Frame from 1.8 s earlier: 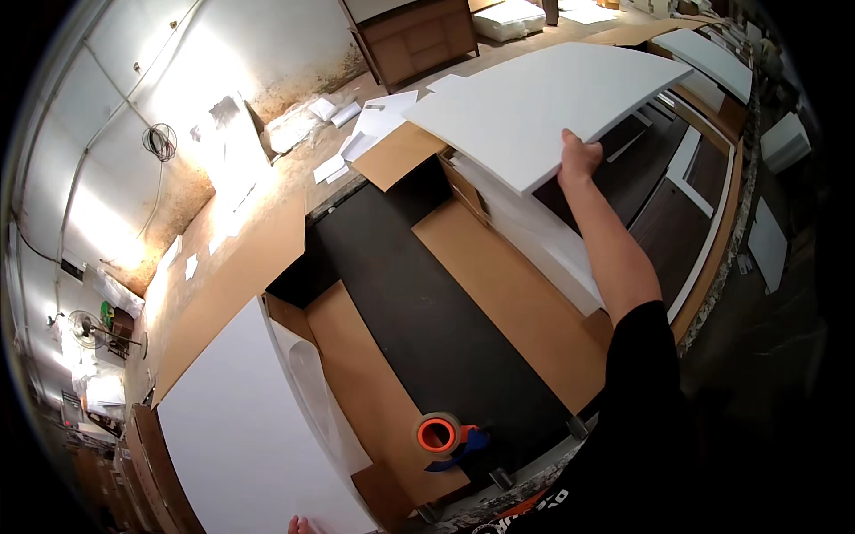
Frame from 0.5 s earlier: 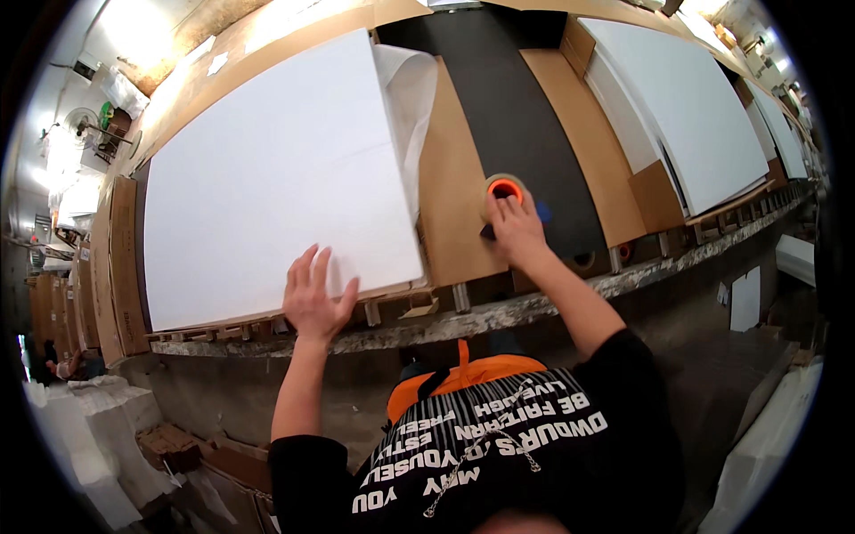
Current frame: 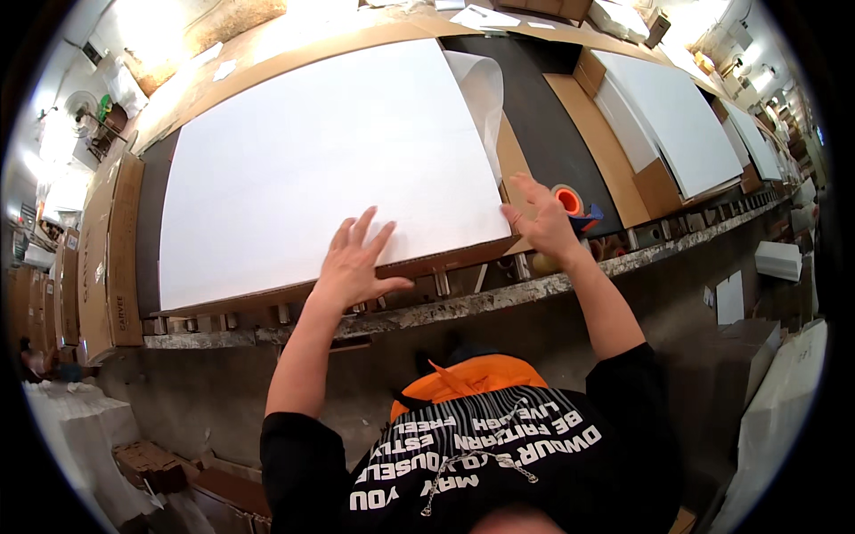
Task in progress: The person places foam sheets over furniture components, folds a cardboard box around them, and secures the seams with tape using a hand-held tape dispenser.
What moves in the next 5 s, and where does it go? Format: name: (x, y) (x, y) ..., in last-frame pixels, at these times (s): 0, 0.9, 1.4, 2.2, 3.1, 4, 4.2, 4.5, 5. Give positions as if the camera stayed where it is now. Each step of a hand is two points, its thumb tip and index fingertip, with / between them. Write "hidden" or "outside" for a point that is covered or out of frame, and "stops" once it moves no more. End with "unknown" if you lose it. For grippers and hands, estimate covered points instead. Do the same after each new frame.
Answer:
GARVEE cardboard box: (334, 187) (325, 180) (240, 225) (308, 171) (294, 125) (242, 194) (216, 219) (257, 210) (277, 213)
white foam sheet: (327, 174) (318, 168) (241, 209) (308, 171) (309, 166) (260, 252) (235, 264) (261, 260) hidden
left hand: (407, 288)/(386, 224) (264, 305)/(242, 243) (199, 272)/(173, 244) (268, 264)/(244, 238) (275, 267)/(247, 241) (251, 272)/(238, 247) (180, 292)/(146, 284) (191, 278)/(170, 268) (255, 307)/(257, 234)
right hand: (502, 212)/(516, 178) (319, 304)/(290, 252) (329, 290)/(288, 249) (346, 107)/(349, 80) (472, 32)/(474, 32) (346, 286)/(343, 227) (361, 283)/(353, 223) (336, 281)/(336, 227) (339, 291)/(374, 238)

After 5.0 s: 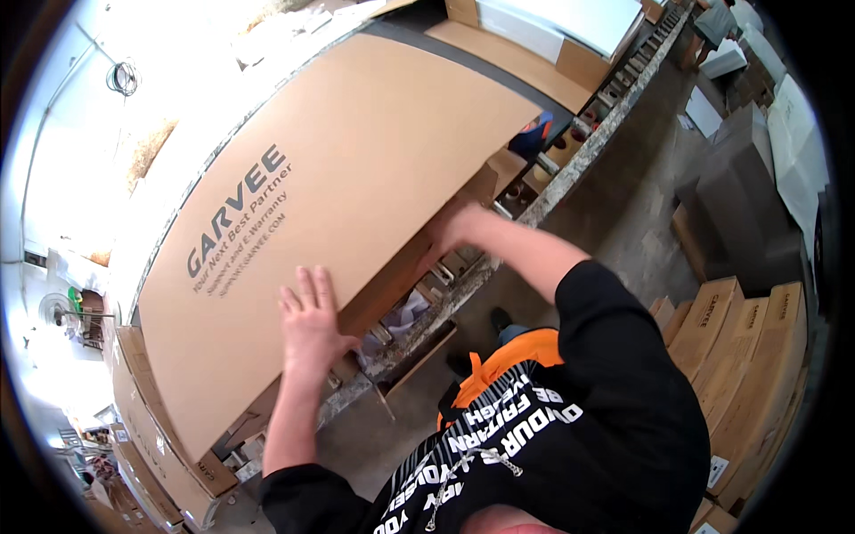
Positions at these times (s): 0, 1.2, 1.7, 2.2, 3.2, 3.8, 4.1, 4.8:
orange and blue tape dispenser: (532, 136) (527, 128) (553, 106) (475, 240) (315, 338) (363, 392) (324, 410) (240, 368)
GARVEE cardboard box: (321, 240) (357, 188) (336, 185) (317, 221) (275, 295) (260, 316) (242, 335) (213, 375)
left hand: (354, 344)/(315, 270) (411, 271)/(397, 211) (407, 266)/(383, 211) (397, 280)/(375, 231) (311, 362)/(291, 328) (312, 363)/(294, 338) (305, 366)/(286, 349) (228, 430)/(217, 421)
right hand: (422, 273)/(418, 212) (518, 128)/(541, 141) (549, 114)/(559, 89) (457, 243)/(457, 232) (343, 322)/(317, 280) (353, 373)/(359, 359) (350, 399)/(324, 372) (269, 448)/(251, 438)

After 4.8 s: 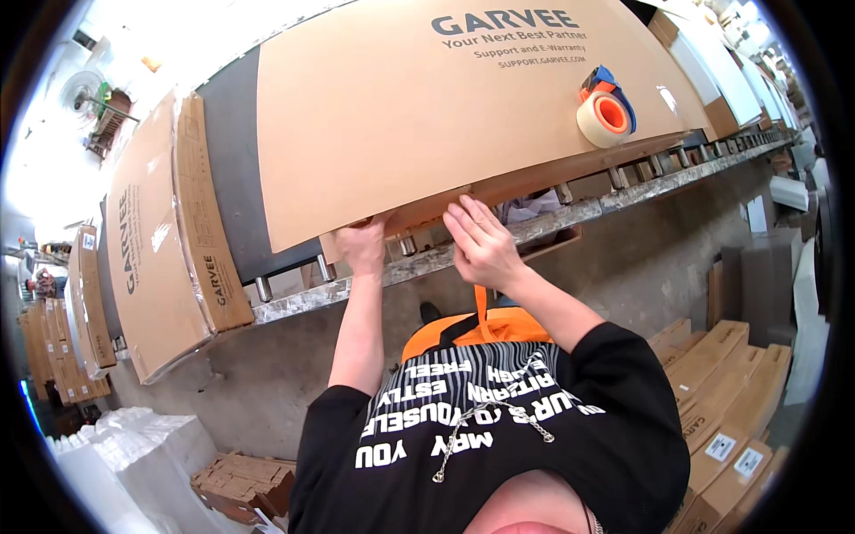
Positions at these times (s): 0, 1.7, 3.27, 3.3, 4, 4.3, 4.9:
orange and blue tape dispenser: (605, 109) (449, 85) (362, 264) (362, 264) (502, 279) (516, 266) (566, 292)
GARVEE cardboard box: (461, 113) (482, 95) (403, 106) (396, 108) (456, 118) stops
left hand: (386, 206)/(355, 193) (365, 243)/(364, 201) (372, 235)/(332, 178) (366, 232)/(317, 174) (425, 253)/(443, 248) (433, 241)/(475, 226) (503, 245)/(531, 223)
right hand: (463, 242)/(453, 217) (451, 98)/(452, 90) (393, 290)/(392, 264) (388, 290)/(383, 258) (525, 274)/(499, 265) (529, 273)/(510, 273) (572, 294)/(611, 280)

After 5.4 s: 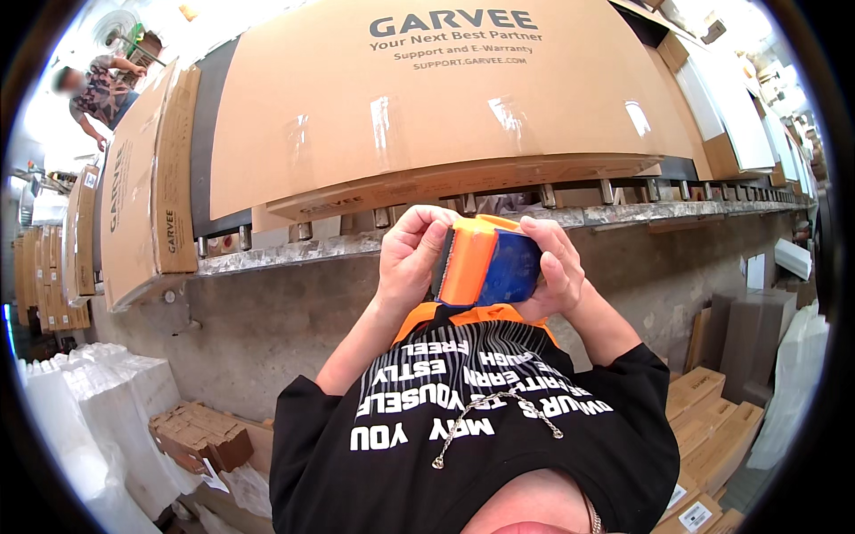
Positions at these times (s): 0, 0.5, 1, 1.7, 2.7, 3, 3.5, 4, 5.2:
orange and blue tape dispenser: (486, 263) (439, 225) (412, 172) (463, 170) (676, 259) (662, 182) (624, 164) (517, 30) (528, 185)
GARVEE cardboard box: (448, 100) (448, 100) (403, 106) (472, 102) (460, 87) (425, 103) (379, 86) (454, 61) (456, 150)
left hand: (443, 229)/(450, 226) (310, 195)/(310, 204) (270, 195)/(266, 204) (304, 187)/(299, 166) (625, 176)/(617, 122) (493, 189)/(486, 120) (324, 197)/(287, 153) (408, 166)/(413, 128) (463, 283)/(445, 225)
right hand: (513, 275)/(539, 259) (490, 246)/(450, 242) (478, 188)/(436, 178) (435, 206)/(428, 194) (674, 260)/(654, 250) (659, 196)/(654, 153) (645, 182)/(633, 157) (498, 61)/(501, 53) (613, 118)/(611, 128)

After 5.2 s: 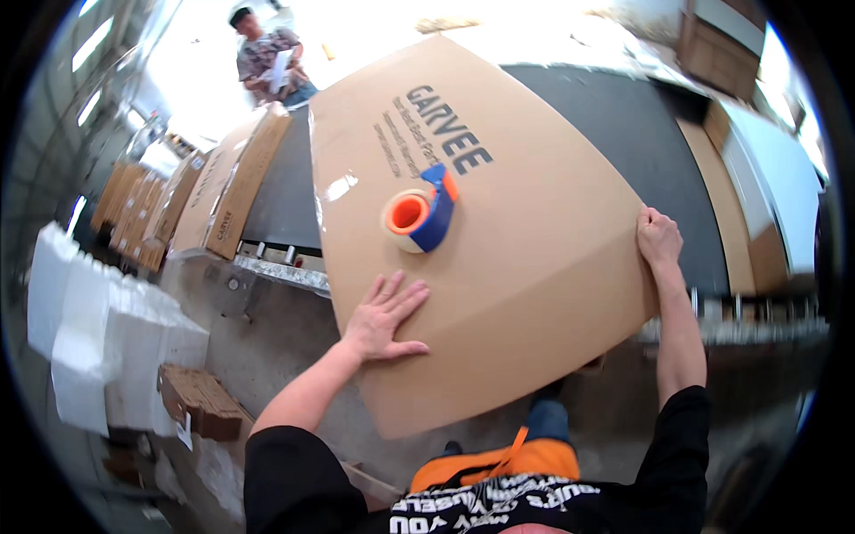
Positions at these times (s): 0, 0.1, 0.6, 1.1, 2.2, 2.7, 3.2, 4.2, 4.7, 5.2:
orange and blue tape dispenser: (419, 214) (419, 214) (419, 214) (419, 214) (505, 399) (333, 364) (322, 386) (421, 431) (399, 395) (238, 356)
GARVEE cardboard box: (461, 227) (447, 249) (451, 261) (432, 242) (439, 218) (413, 221) (396, 223) (419, 235) (410, 230) (341, 250)
left hand: (425, 349)/(423, 290) (386, 374)/(384, 310) (406, 357)/(392, 319) (465, 365)/(481, 308) (456, 356)/(471, 305) (328, 344)/(327, 299) (332, 344)/(317, 286) (318, 352)/(323, 311) (521, 363)/(528, 355) (309, 346)/(322, 344)
right hand: (644, 206)/(645, 220) (637, 268)/(638, 276) (584, 390)/(604, 383) (551, 374)/(587, 364) (500, 407)/(513, 396) (356, 369)/(376, 351) (327, 371)/(339, 365) (428, 428)/(454, 402) (417, 391)/(449, 377) (251, 359)/(274, 357)

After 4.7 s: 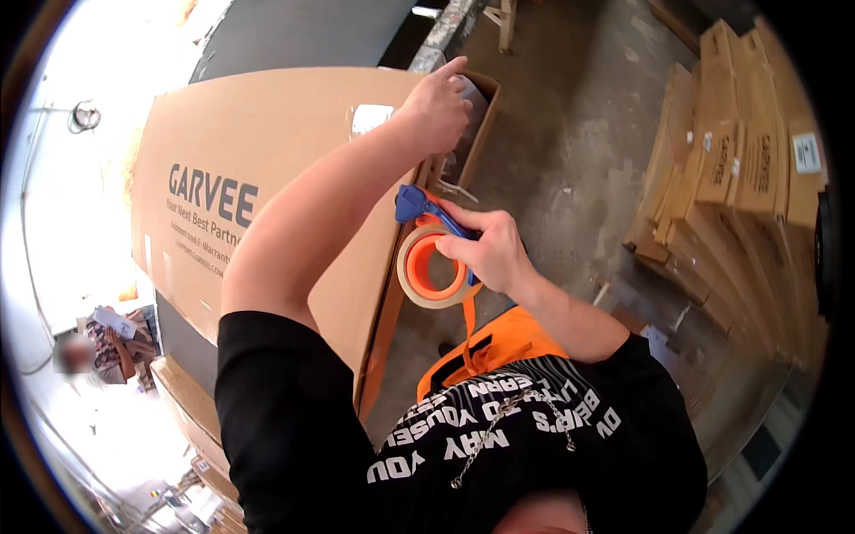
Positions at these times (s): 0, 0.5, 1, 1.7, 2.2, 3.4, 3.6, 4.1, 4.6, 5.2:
orange and blue tape dispenser: (433, 251) (381, 442) (393, 420) (369, 425) (494, 155) (412, 175) (381, 125) (239, 82) (261, 164) (261, 164)
GARVEE cardboard box: (267, 214) (269, 298) (276, 309) (281, 269) (270, 229) (263, 258) (248, 251) (203, 187) (239, 211) (206, 219)
left hand: (448, 133)/(443, 127) (374, 377)/(376, 360) (356, 400)/(379, 380) (363, 426)/(362, 400) (444, 172)/(389, 108) (304, 427)/(307, 408) (324, 423)/(325, 398) (375, 180)/(354, 163) (243, 398)/(250, 389) (323, 382)/(316, 369)
right hand: (443, 244)/(438, 208) (383, 450)/(384, 422) (394, 426)/(387, 399) (379, 437)/(359, 426) (508, 150)/(481, 121) (417, 194)/(411, 146) (391, 135)/(376, 92) (243, 73)/(242, 74) (286, 110)/(307, 72) (237, 49)/(268, 23)

